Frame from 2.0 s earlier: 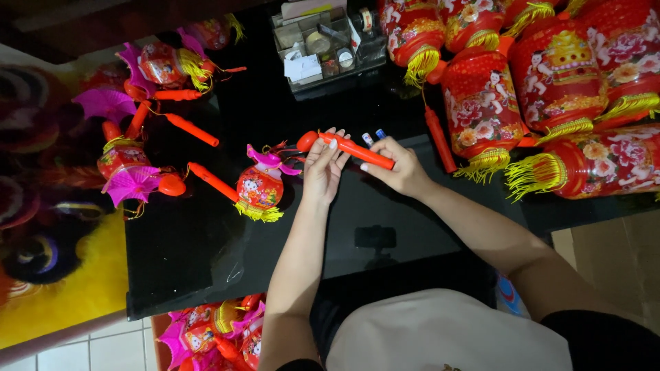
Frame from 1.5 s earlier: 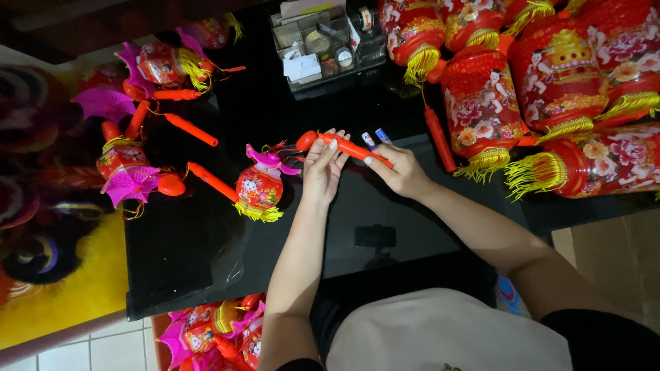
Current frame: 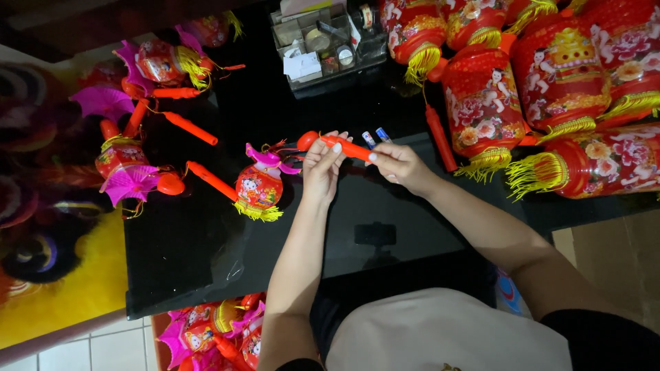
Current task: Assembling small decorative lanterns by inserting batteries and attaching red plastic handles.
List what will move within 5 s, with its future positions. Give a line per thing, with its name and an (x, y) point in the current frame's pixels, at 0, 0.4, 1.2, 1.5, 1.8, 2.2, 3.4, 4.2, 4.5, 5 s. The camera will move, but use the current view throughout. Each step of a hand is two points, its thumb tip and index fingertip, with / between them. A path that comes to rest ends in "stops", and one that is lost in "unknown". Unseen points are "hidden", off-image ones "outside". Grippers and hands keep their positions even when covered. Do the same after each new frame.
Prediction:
small red lantern with pink roof and red handle: (259, 185) (259, 186) (304, 184) (334, 239) (294, 272) (191, 349) outside stops
small red lantern with pink roof and red handle: (123, 163) (123, 163) (123, 163) (123, 163) (123, 163) (123, 163) (123, 163) (303, 169) (309, 176) (401, 178)
small red lantern with pink roof and red handle: (103, 97) (103, 97) (103, 97) hidden hidden hidden hidden (244, 241) (226, 238) (186, 221)
left hand: (340, 146)/(337, 133) (344, 147)/(340, 134) (328, 217)/(311, 203) (318, 268)/(253, 202) (290, 268)/(273, 229) outside/(148, 370) (288, 313)/(251, 321) (328, 183)/(261, 177) (280, 175)/(250, 161) (279, 172)/(240, 156)
right hand: (372, 156)/(368, 163) (366, 165)/(365, 166) (385, 181)/(371, 160) (377, 192)/(355, 169) (308, 193)/(299, 186) (218, 295)/(206, 283) (228, 183)/(226, 171) (398, 169)/(373, 150) (434, 165)/(405, 143) (477, 147)/(454, 127)

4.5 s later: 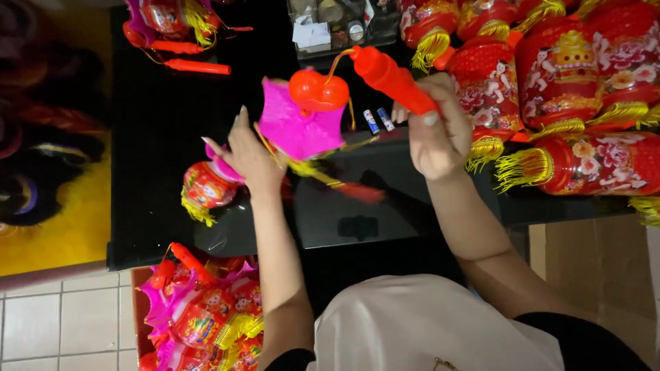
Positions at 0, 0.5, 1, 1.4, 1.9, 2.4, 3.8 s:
small red lantern with pink roof and red handle: (302, 129) (391, 141) (351, 144) (333, 131) (343, 142) (347, 140) (356, 137)
small red lantern with pink roof and red handle: (211, 183) (171, 164) stops
left hand: (273, 125)/(244, 106) (273, 119)/(235, 96) (322, 147)/(338, 117) (307, 126)/(330, 116) (317, 151)/(330, 121) (333, 158)/(344, 119) (362, 171)/(366, 169)
right hand: (429, 114)/(404, 90) (472, 101)/(452, 81) (411, 92)/(398, 85) (377, 144)/(374, 127) (381, 145)/(373, 149) (381, 141)/(376, 148) (386, 137)/(382, 132)

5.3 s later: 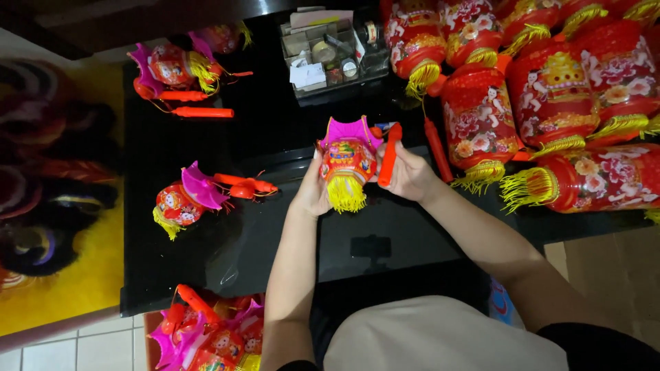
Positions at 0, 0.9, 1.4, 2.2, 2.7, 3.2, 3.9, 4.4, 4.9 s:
small red lantern with pink roof and red handle: (349, 162) (354, 172) (318, 182) (286, 198) stops
left hand: (319, 143)/(357, 152) (370, 201)/(349, 143) (333, 202)/(310, 170) (389, 161)/(385, 156) (359, 151)/(368, 135) stops
right hand: (395, 140)/(378, 153) (380, 173)/(379, 140) (385, 158)/(380, 145) (382, 157)/(380, 165) (376, 157)/(377, 167) stops

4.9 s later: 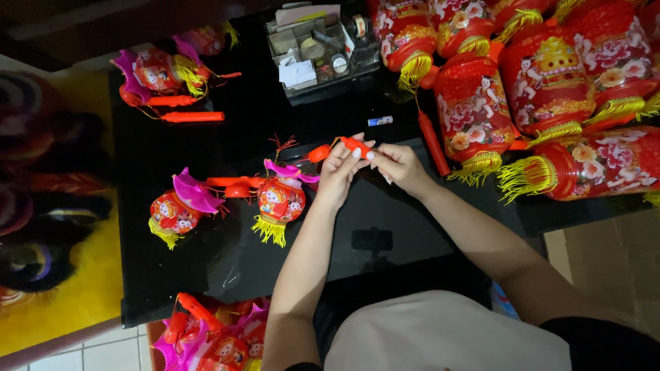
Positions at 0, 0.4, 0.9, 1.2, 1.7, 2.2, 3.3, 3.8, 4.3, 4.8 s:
left hand: (360, 152)/(362, 135) (360, 151)/(362, 135) (360, 151)/(362, 134) (359, 151)/(362, 134) (359, 151)/(362, 135) (359, 151)/(362, 134) (355, 148)/(362, 133) (348, 146)/(355, 125) stops

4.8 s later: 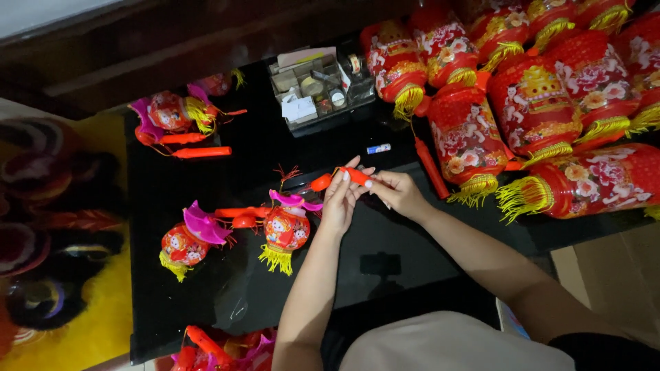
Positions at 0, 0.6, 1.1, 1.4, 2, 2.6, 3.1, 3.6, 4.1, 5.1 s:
left hand: (347, 174)/(356, 158) (349, 173)/(351, 153) (349, 175)/(352, 157) (346, 174)/(348, 155) (353, 178)/(356, 163) (353, 178)/(356, 162) (355, 178)/(356, 163) (357, 178)/(357, 162) stops

